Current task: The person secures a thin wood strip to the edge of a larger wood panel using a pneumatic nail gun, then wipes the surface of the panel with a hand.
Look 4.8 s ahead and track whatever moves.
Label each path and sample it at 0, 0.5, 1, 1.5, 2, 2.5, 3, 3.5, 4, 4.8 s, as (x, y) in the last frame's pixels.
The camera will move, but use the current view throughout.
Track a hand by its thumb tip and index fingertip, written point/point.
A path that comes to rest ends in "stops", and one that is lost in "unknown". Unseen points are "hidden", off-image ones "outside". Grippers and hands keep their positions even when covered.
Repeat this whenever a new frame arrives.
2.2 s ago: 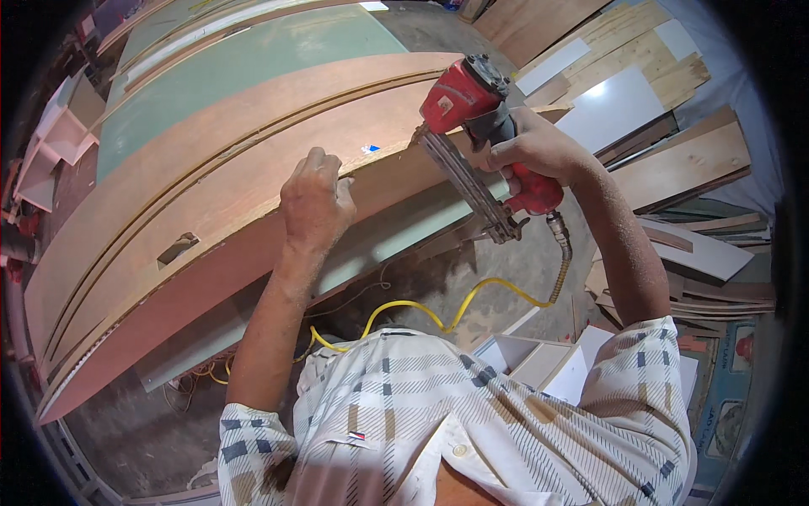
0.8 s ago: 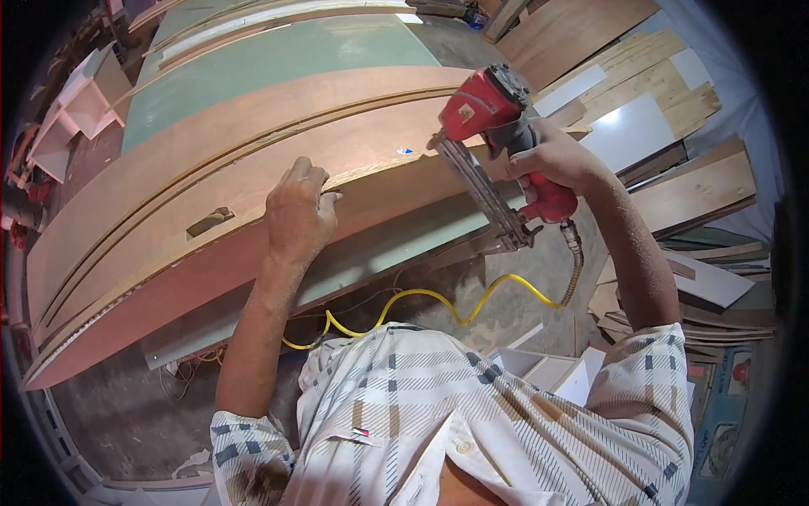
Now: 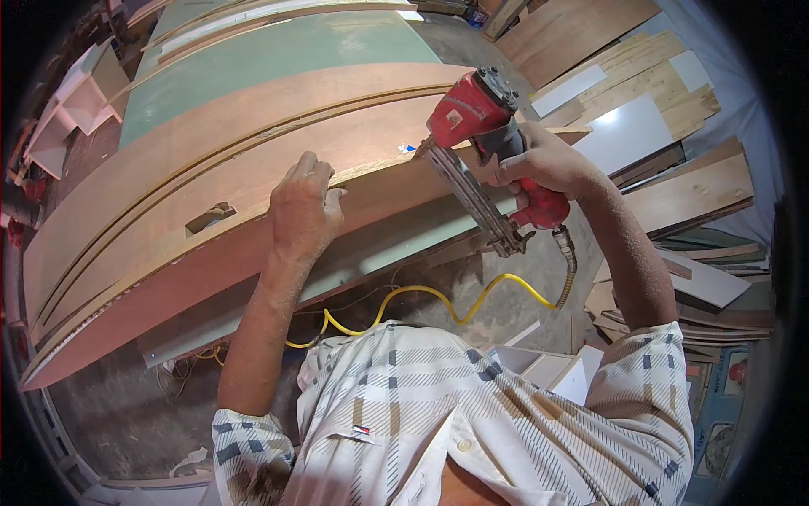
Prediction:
long plywood panel: (360, 202) (359, 198) (347, 206) (338, 204) (362, 197) (372, 195) (372, 196) (373, 195) (319, 213) (349, 210)
thin wood edging strip: (354, 173) (354, 172) (350, 174) (326, 175) (354, 164) (363, 164) (362, 169) (360, 173) (304, 180) (337, 175)
left hand: (336, 190)/(326, 179) (339, 189)/(331, 179) (330, 200)/(325, 183) (297, 199)/(284, 185) (337, 183)/(328, 175) (346, 182)/(339, 174) (346, 184)/(340, 177) (346, 187)/(340, 178) (283, 202)/(268, 192) (313, 192)/(304, 185)
right hand: (500, 177)/(488, 157) (501, 176)/(495, 163) (508, 175)/(503, 164) (508, 169)/(497, 154) (509, 173)/(504, 160) (505, 173)/(500, 158) (510, 175)/(501, 160) (512, 173)/(508, 165) (516, 169)/(509, 156) (513, 177)/(503, 156)

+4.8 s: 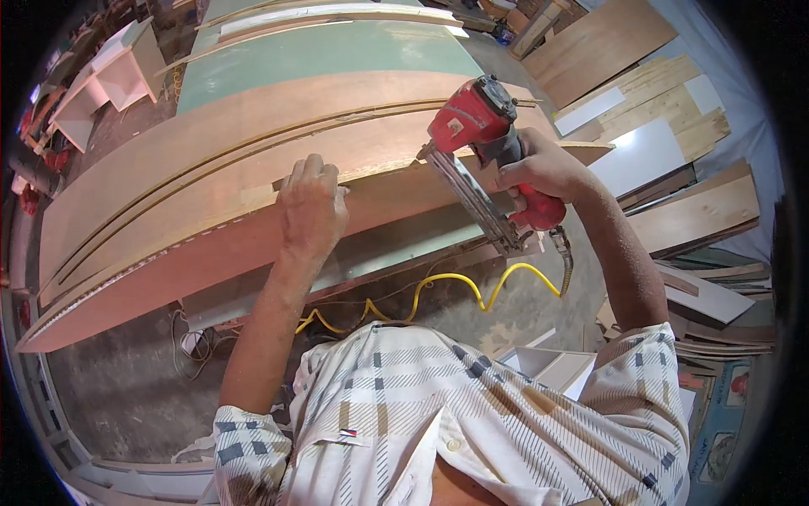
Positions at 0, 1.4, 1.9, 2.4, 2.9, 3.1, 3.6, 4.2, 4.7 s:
long plywood panel: (367, 202) (319, 219) (340, 209) (346, 201) (364, 193) (368, 196) (375, 195) stops
thin wood edging strip: (359, 173) (307, 188) (333, 179) (338, 173) (357, 169) (363, 169) (367, 167) stops
left hand: (339, 185)/(332, 179) (290, 203)/(281, 193) (314, 193)/(306, 184) (324, 187)/(315, 177) (346, 182)/(338, 173) (352, 184)/(344, 173) (350, 181)/(342, 165) (353, 179)/(346, 170) (357, 185)/(349, 172)

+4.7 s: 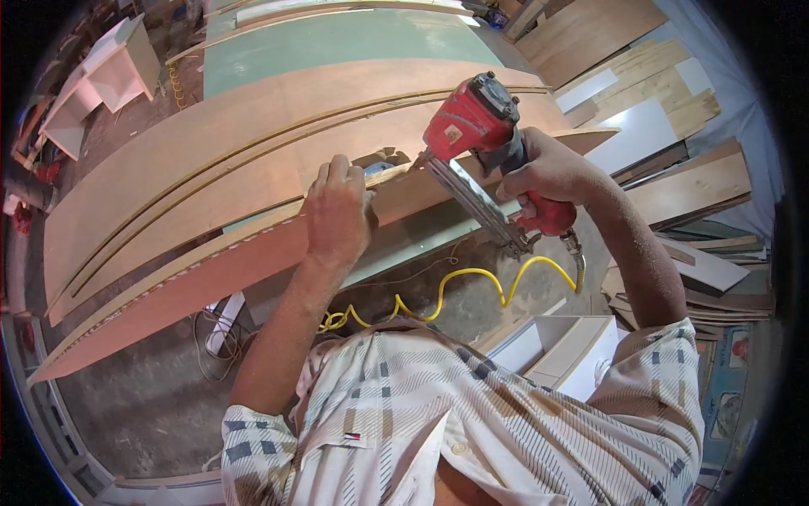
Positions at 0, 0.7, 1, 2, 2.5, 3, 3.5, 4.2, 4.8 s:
red pneumatic nail gun: (490, 145) (490, 149) (494, 148) (499, 146) (501, 148) (509, 157) (509, 148) (518, 147) (509, 146)
long plywood panel: (389, 202) (326, 232) (335, 224) (368, 205) (372, 208) (256, 258) (246, 262) (271, 247) (330, 218)
thin wood edging strip: (379, 177) (309, 201) (320, 193) (357, 178) (360, 181) (240, 230) (228, 233) (256, 219) (317, 191)
left hand: (366, 192)/(357, 181) (295, 217)/(280, 206) (293, 215)/(285, 208) (327, 196)/(323, 187) (330, 200)/(327, 191) (357, 199)/(356, 185) (192, 259)/(178, 252) (187, 263)/(178, 251) (304, 213)/(290, 198)
right hand: (505, 189)/(499, 178) (509, 191)/(498, 172) (508, 191)/(494, 169) (508, 188)/(495, 163) (512, 191)/(497, 169) (522, 187)/(506, 170) (522, 179)/(507, 160) (529, 187)/(520, 164) (523, 192)/(510, 167)

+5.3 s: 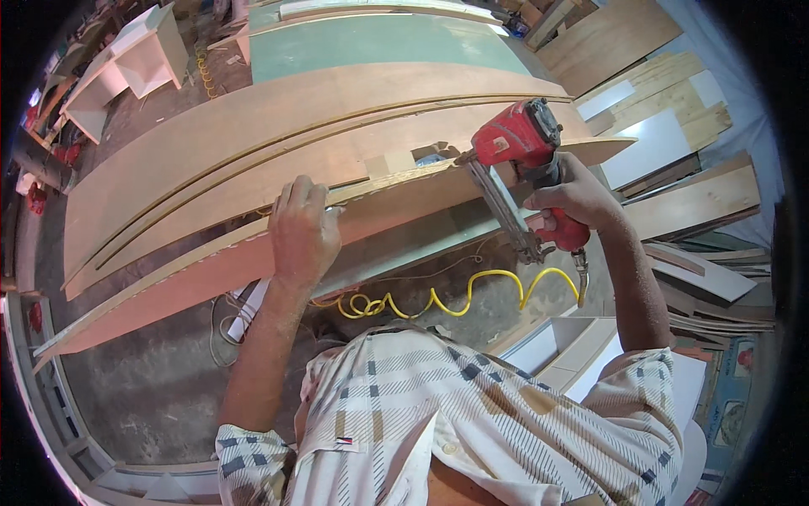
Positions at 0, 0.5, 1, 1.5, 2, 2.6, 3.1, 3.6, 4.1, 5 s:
red pneumatic nail gun: (527, 164) (520, 159) (519, 161) (514, 158) (509, 157) (501, 152) (502, 155) (490, 153) (496, 151) (510, 151)
thin wood edging strip: (367, 187) (380, 183) (379, 183) (370, 190) (368, 186) (377, 181) (381, 184) (376, 196) stops
left hand: (334, 208)/(324, 197) (345, 204)/(337, 192) (350, 202)/(341, 191) (345, 208)/(336, 194) (356, 196)/(340, 185) (366, 190)/(355, 179) (364, 194)/(357, 184) (362, 213)/(355, 196) (371, 211)/(361, 199) (367, 203)/(355, 195)
right hand: (532, 199)/(527, 178) (526, 203)/(517, 178) (526, 203)/(515, 178) (528, 202)/(517, 182) (521, 205)/(508, 175) (518, 202)/(497, 171) (518, 205)/(501, 178) (518, 203)/(497, 182) (529, 209)/(501, 172) (533, 200)/(520, 176)

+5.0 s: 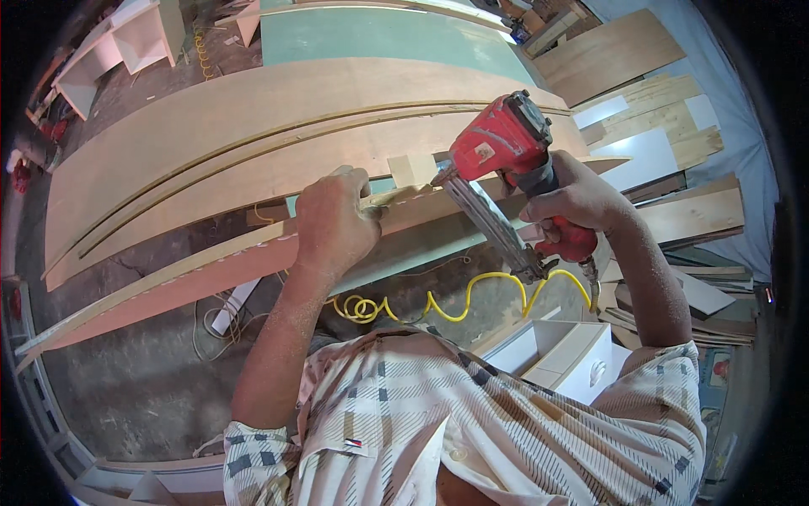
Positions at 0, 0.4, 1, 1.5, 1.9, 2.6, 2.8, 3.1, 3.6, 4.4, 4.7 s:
red pneumatic nail gun: (513, 167) (515, 168) (512, 172) (510, 172) (522, 181) (517, 179) (518, 179) (520, 176) (523, 179) (534, 181) (514, 186)
long plywood panel: (394, 216) (396, 215) (269, 261) (292, 250) (291, 244) (285, 248) (247, 264) (258, 255) (250, 252) (308, 220) (302, 221)
thin wood edging strip: (384, 199) (389, 199) (261, 239) (282, 225) (285, 230) (278, 230) (242, 241) (252, 231) (245, 235) (305, 215) (301, 217)
left hand: (371, 206)/(360, 197) (369, 215)/(363, 202) (344, 216)/(337, 194) (243, 250)/(228, 234) (258, 245)/(243, 234) (399, 197)/(401, 191) (326, 216)/(326, 212) (179, 268)/(175, 253) (151, 283)/(150, 267) (256, 241)/(246, 234) (261, 247)/(249, 235)
right hand: (531, 214)/(519, 191) (530, 219)/(519, 198) (535, 216)/(517, 186) (528, 213)/(513, 186) (534, 220)/(522, 191) (528, 219)/(523, 189) (532, 217)/(525, 189) (532, 213)/(525, 181) (536, 217)/(532, 190) (534, 228)/(530, 199) (506, 242)/(509, 205)

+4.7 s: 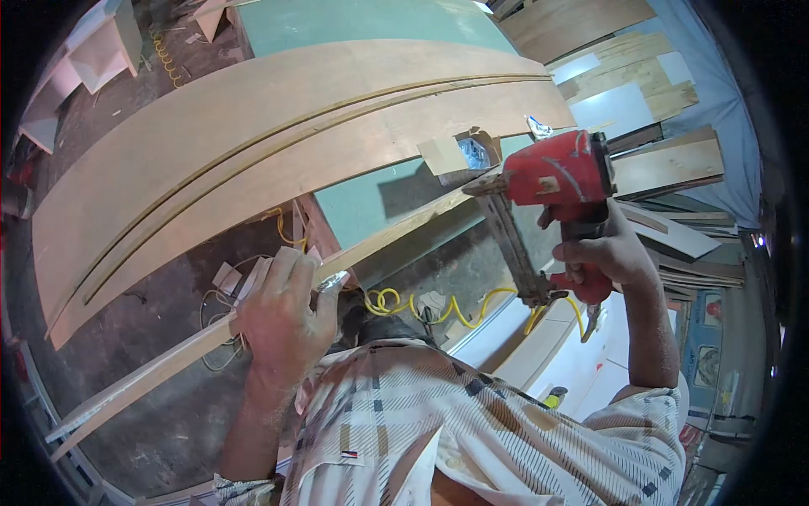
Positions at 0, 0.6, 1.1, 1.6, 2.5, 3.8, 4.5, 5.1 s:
red pneumatic nail gun: (562, 202) (527, 214) (523, 214) (522, 217) (516, 220) (473, 250) (468, 251) (463, 251)
long plywood panel: (373, 247) (363, 246) (362, 244) (386, 230) (376, 238) (300, 286) stops
thin wood edging strip: (370, 243) (361, 242) (360, 240) (385, 226) (375, 234) (297, 283) stops
left hand: (329, 278)/(318, 270) (331, 268)/(318, 268) (345, 270)/(334, 251) (371, 248)/(365, 242) (360, 253)/(354, 242) (286, 301)/(269, 290) (282, 299)/(263, 297) (289, 318)/(267, 298)
right hand: (559, 252)/(557, 216) (530, 271)/(514, 236) (527, 273)/(512, 236) (526, 277)/(511, 240) (521, 274)/(511, 246) (472, 320)/(465, 283) (468, 324)/(457, 282) (475, 328)/(454, 279)

